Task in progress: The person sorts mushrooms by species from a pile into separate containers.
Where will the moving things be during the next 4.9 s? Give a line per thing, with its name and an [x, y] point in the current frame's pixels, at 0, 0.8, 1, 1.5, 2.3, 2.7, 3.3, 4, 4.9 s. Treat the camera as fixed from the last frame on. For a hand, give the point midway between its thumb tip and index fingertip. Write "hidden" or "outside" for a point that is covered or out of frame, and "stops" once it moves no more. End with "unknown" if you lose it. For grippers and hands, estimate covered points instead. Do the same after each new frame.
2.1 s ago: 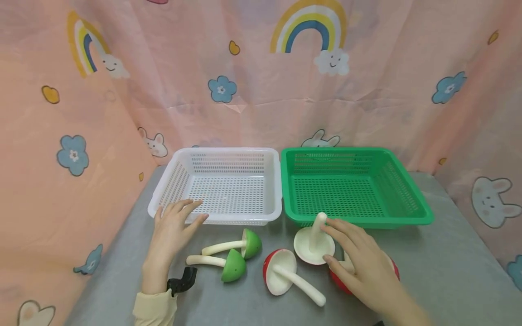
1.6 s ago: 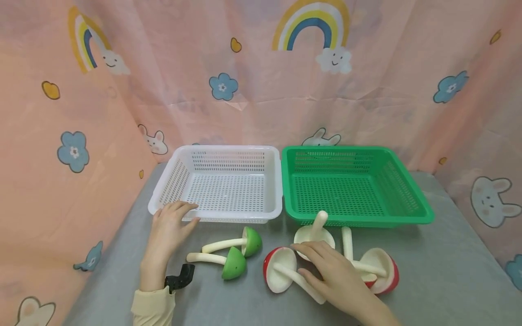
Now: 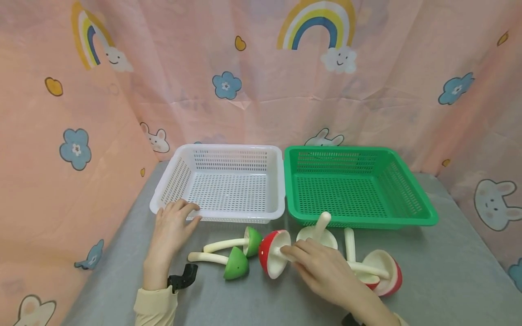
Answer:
red-capped toy mushroom: [279, 254] [256, 208] [253, 197] [240, 189] [235, 199] [232, 203] stops
right hand: [296, 256] [275, 210] [272, 201] [258, 191] [253, 200] [252, 204] [260, 200] [283, 211] [326, 216]

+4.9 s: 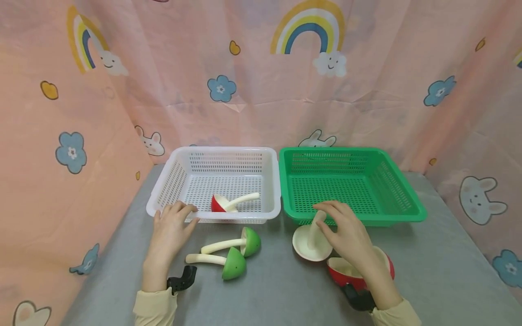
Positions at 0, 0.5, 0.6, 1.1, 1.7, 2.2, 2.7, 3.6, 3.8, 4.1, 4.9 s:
red-capped toy mushroom: [312, 240] [312, 242] [312, 243] [308, 243] [293, 242] [278, 219] [264, 187] [255, 177] [255, 182] [252, 186] [244, 176]
right hand: [321, 215] [323, 222] [322, 224] [320, 224] [306, 219] [292, 191] [274, 162] [261, 156] [261, 161] [260, 165] [267, 177]

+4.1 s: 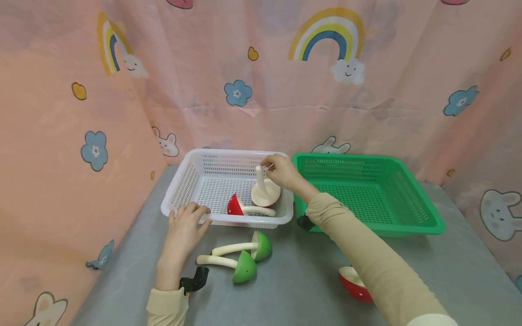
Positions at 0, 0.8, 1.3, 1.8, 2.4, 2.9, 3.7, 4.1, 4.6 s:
red-capped toy mushroom: [265, 189] [256, 179] stops
red-capped toy mushroom: [400, 275] [400, 275] [400, 275] [400, 275] [400, 275] [400, 275] [378, 282] [379, 280] [386, 281]
right hand: [273, 169] [280, 181] [292, 198] [314, 219] [339, 242] [353, 259] [363, 270] [368, 268] [379, 269]

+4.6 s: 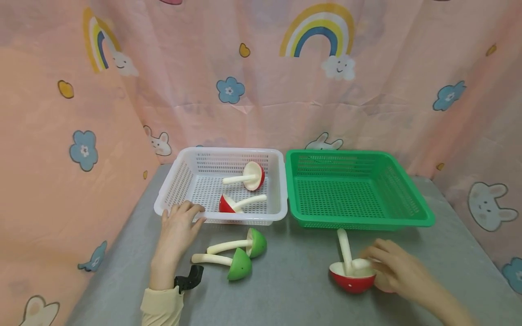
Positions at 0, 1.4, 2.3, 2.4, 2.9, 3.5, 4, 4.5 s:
red-capped toy mushroom: [377, 273] [347, 224] [284, 194] [280, 193] [262, 195] [255, 201] stops
right hand: [372, 263] [341, 206] [284, 170] [279, 169] [262, 175] [260, 186] [270, 179] [294, 185]

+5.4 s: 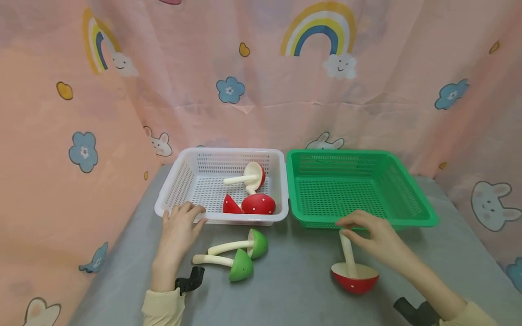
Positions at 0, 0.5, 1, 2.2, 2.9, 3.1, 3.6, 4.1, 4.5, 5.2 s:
red-capped toy mushroom: [353, 273] [353, 273] [354, 272] [353, 275] [340, 268] [335, 265] [316, 259] [285, 227] [254, 197] [223, 180]
right hand: [344, 228] [358, 252] [362, 276] [363, 278] [351, 272] [346, 270] [329, 262] [299, 223] [268, 190] [234, 170]

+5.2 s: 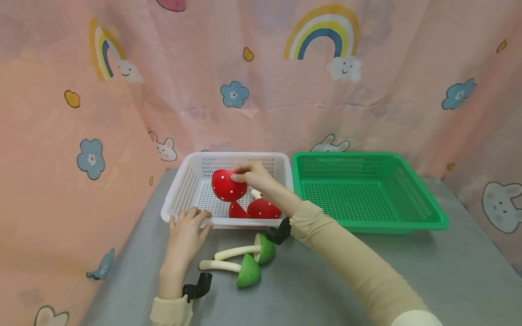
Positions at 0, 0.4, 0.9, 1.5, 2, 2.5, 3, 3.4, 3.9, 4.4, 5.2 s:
red-capped toy mushroom: [228, 185] [216, 185] [216, 194] [213, 208] stops
left hand: [220, 221] [220, 221] [221, 222] [221, 221] [220, 222] [220, 221] [239, 225] [243, 245] [244, 262] [243, 268] [242, 266]
right hand: [239, 174] [227, 177] [227, 187] [228, 185] [250, 181] [272, 182] [295, 191] [322, 198] [361, 203] [389, 215] [406, 224]

